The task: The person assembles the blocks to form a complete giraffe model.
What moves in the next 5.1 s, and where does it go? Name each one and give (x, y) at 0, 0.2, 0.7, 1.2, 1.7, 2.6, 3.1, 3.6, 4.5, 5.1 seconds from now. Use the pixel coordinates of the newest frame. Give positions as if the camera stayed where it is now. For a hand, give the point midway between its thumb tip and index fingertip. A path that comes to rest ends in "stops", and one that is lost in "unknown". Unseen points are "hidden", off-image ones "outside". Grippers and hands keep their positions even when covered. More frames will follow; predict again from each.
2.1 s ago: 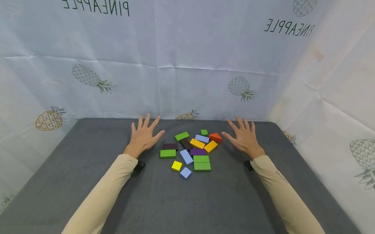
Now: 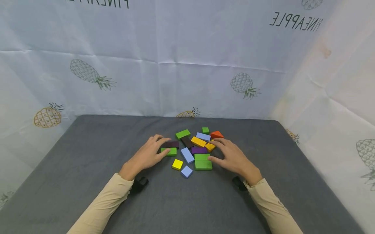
green rectangular block: (169, 151) (169, 151) (169, 152) (169, 153) (167, 156) (166, 157) (169, 162) (176, 172) (180, 181) (182, 175)
green rectangular block: (203, 165) (203, 165) (203, 165) (203, 166) (204, 168) (204, 168) (204, 168) (204, 169) (202, 173) (200, 179)
left hand: (170, 147) (170, 149) (171, 154) (170, 157) (167, 159) (166, 159) (170, 165) (177, 174) (181, 185) (185, 179)
right hand: (210, 152) (206, 156) (203, 166) (203, 170) (203, 172) (204, 171) (204, 172) (203, 173) (201, 177) (199, 183)

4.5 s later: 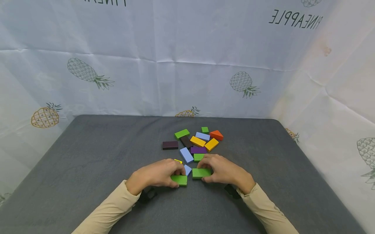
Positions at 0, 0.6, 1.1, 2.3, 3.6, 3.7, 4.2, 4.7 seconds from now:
green rectangular block: (201, 173) (200, 179) (200, 181) (193, 185) (186, 185) stops
right hand: (200, 177) (198, 183) (199, 186) (196, 191) (192, 189) (192, 189) (192, 188) (197, 166)

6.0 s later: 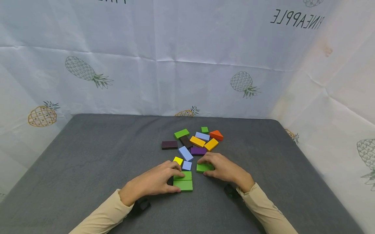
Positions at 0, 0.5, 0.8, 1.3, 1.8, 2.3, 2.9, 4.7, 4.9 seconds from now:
green rectangular block: (204, 168) (203, 174) (203, 176) (201, 184) stops
purple rectangular block: (198, 151) (198, 151) (198, 151) (198, 151) (198, 151) (198, 151) (198, 151) (202, 160) (203, 162)
right hand: (201, 171) (200, 177) (199, 181) (197, 188) (196, 189) (196, 186) (198, 165) (204, 163) (204, 165)

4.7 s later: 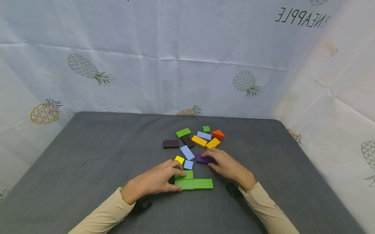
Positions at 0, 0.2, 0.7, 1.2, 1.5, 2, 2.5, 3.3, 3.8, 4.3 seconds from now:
purple rectangular block: (204, 159) (204, 162) (202, 169) (202, 173) stops
right hand: (205, 163) (206, 165) (203, 172) (200, 175) (198, 177) (199, 180) (199, 180) (198, 179) (199, 169) (205, 159)

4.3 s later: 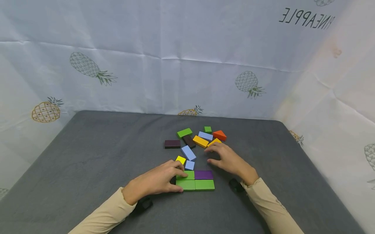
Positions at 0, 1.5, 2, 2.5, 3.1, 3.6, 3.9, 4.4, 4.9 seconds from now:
orange-yellow rectangular block: (214, 143) (218, 152) (220, 157) (221, 162) (221, 171) (220, 182) (220, 188) (218, 197) (217, 202)
right hand: (207, 159) (214, 154) (217, 158) (218, 165) (218, 174) (217, 183) (215, 189) (212, 197) (212, 199)

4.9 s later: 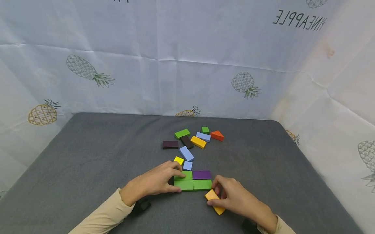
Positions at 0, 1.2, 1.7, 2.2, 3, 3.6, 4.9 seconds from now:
right hand: (210, 199) (209, 202) (208, 197) (208, 190) (197, 173) (189, 160) (186, 154)

